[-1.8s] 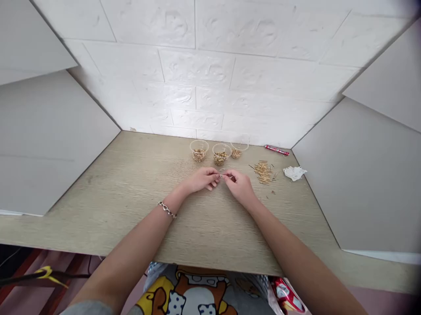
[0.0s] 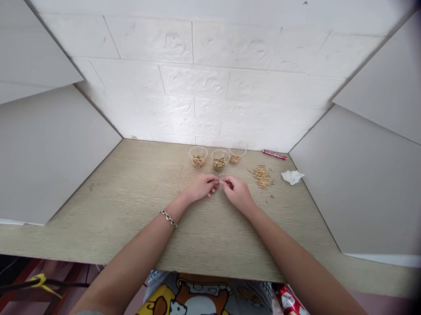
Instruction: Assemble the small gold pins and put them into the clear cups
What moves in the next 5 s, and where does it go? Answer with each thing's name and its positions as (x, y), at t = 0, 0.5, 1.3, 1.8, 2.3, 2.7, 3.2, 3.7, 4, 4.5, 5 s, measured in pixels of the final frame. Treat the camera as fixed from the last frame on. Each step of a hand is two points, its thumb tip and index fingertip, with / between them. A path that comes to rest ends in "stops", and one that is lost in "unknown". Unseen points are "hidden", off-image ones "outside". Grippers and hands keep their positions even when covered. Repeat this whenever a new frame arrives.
small gold pin: (219, 181) (220, 183) (220, 182) (219, 181) (220, 182) (220, 182) (220, 182) (220, 182) (211, 176) (206, 171) (212, 176)
left hand: (219, 183)/(219, 190) (220, 183)/(220, 189) (219, 184)/(220, 190) (218, 183)/(217, 190) (219, 183)/(218, 189) (220, 183)/(218, 190) (219, 183)/(217, 191) (219, 182)/(218, 189) (213, 177)/(213, 183) (206, 173)/(206, 178) (212, 175)/(214, 180)
right hand: (224, 184)/(221, 185) (224, 184)/(222, 185) (225, 184)/(221, 185) (225, 184)/(221, 185) (224, 184)/(221, 185) (225, 184)/(221, 186) (224, 184)/(221, 186) (224, 184)/(222, 186) (232, 174)/(231, 175) (231, 172)/(232, 173) (223, 177)/(223, 178)

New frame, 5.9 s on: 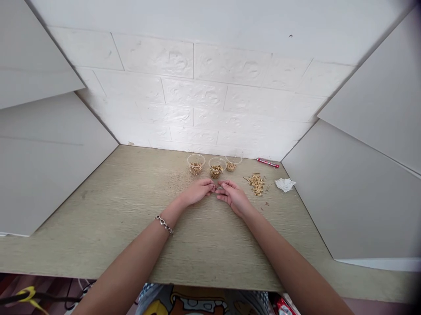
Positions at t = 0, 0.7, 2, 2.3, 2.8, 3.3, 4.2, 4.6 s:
small white strip: hidden hidden (278, 181) (287, 195) stops
left hand: (216, 186)/(217, 191) (208, 179)/(209, 181) (211, 181)/(213, 184) (212, 182)/(214, 187) (217, 189)/(216, 195) (218, 190)/(216, 196) (216, 188)/(217, 192) (216, 187)/(217, 192)
right hand: (222, 184)/(221, 184) (220, 189)/(220, 191) (276, 183)/(274, 186) (235, 181)/(234, 184) (223, 184)/(222, 186) (223, 186)/(222, 187) (224, 185)/(223, 186) (223, 188)/(221, 189)

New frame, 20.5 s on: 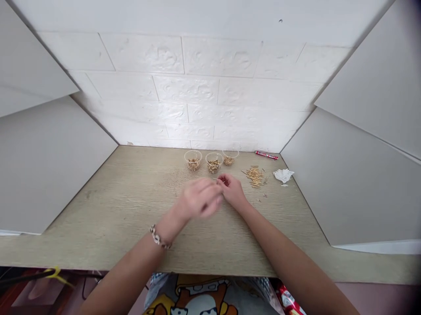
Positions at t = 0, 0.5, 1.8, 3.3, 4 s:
left hand: (217, 194)/(221, 191) (213, 180)/(214, 186) (213, 182)/(214, 188) (213, 181)/(216, 187) (215, 181)/(217, 184)

